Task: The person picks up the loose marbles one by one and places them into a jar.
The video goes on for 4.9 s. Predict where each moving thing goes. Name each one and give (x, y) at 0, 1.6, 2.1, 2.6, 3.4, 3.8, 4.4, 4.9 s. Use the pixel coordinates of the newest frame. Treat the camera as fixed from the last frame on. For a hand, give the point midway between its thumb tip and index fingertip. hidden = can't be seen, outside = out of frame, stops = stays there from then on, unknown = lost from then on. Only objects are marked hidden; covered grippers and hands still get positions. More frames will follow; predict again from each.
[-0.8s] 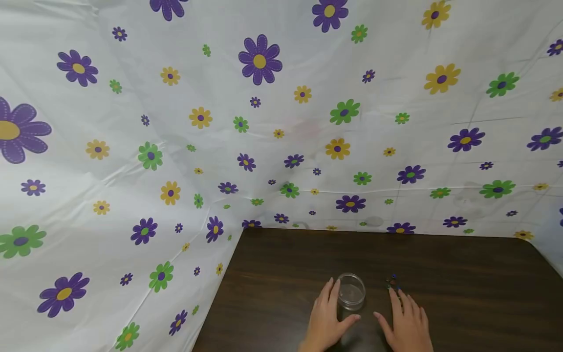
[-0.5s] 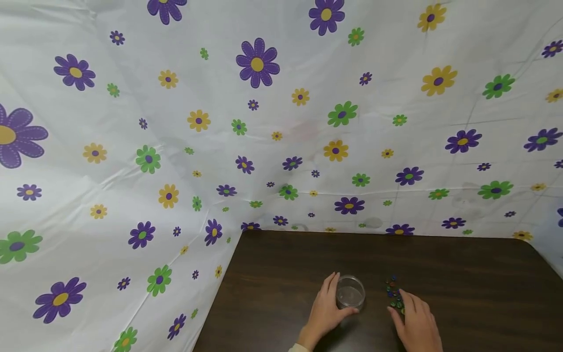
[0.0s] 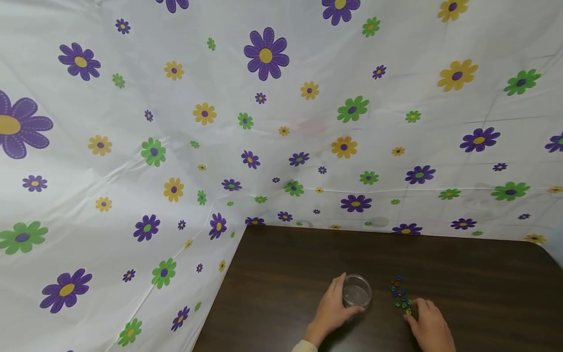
small glass marble: (408, 312) hidden hidden (401, 304) (374, 291) (369, 292) stops

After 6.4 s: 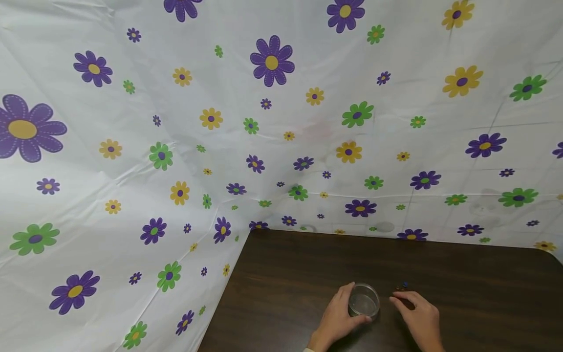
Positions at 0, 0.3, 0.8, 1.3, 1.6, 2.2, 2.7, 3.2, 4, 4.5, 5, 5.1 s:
small glass marble: hidden hidden hidden hidden (413, 315) (412, 315) (413, 314) (414, 310) (400, 295) (381, 289) (371, 291) (370, 292)
right hand: (397, 300) (411, 302) (422, 311) (422, 318) (420, 319) (419, 321) (421, 322) (420, 316) (406, 301) (387, 293) (377, 296) (376, 297)

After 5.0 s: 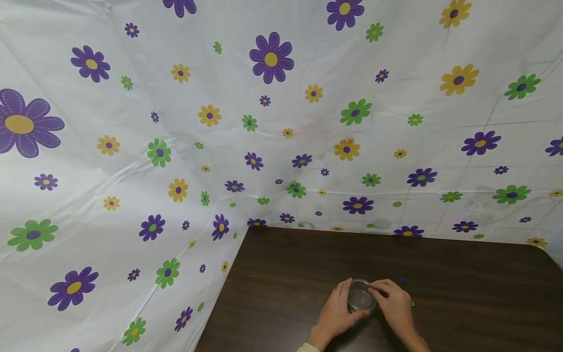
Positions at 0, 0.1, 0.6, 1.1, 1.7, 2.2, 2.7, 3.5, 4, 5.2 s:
right hand: (374, 292) (373, 292) (370, 293) (370, 293) (370, 293) (376, 293) (396, 295) (418, 300) (421, 303) (416, 306)

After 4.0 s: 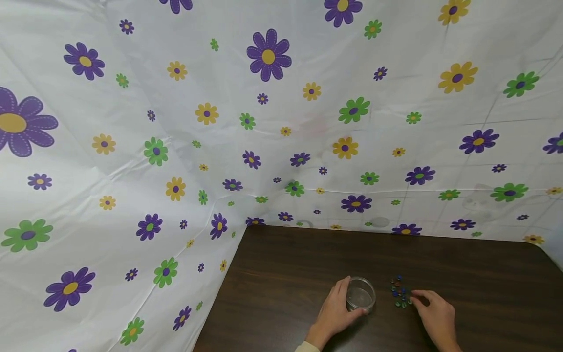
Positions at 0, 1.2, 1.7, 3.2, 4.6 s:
small glass marble: (410, 301) (408, 300) (407, 300) (410, 299) (395, 287)
right hand: (419, 301) (414, 303) (414, 305) (416, 304) (400, 292)

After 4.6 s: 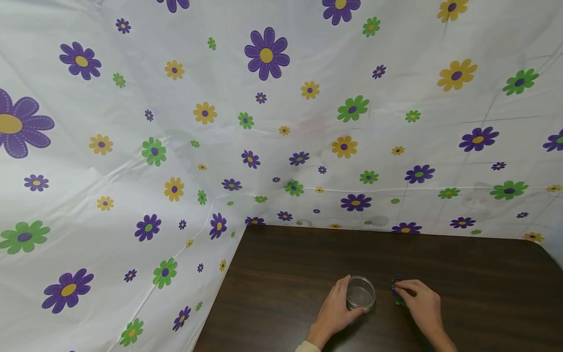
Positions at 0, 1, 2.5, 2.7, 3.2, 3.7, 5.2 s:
small glass marble: (395, 286) (376, 283) (365, 285) (364, 285) (364, 286) (363, 287) hidden
right hand: (400, 291) (383, 286) (370, 289) (370, 289) (370, 290) (369, 290) (380, 290)

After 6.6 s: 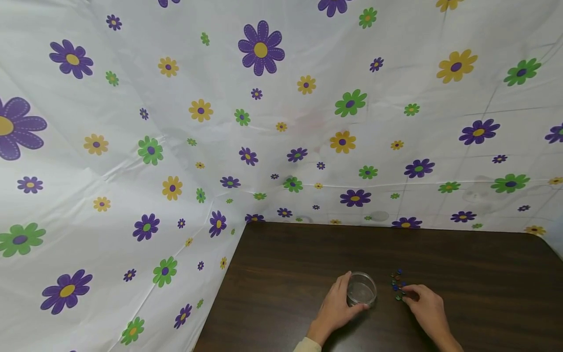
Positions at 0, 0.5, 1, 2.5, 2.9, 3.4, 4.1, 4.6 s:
small green glass marble: hidden (403, 296) (402, 296) (401, 297) (402, 294) (401, 287) (381, 282) (369, 284)
right hand: (409, 299) (409, 300) (408, 300) (407, 302) (409, 299) (407, 293) (387, 288) (374, 289)

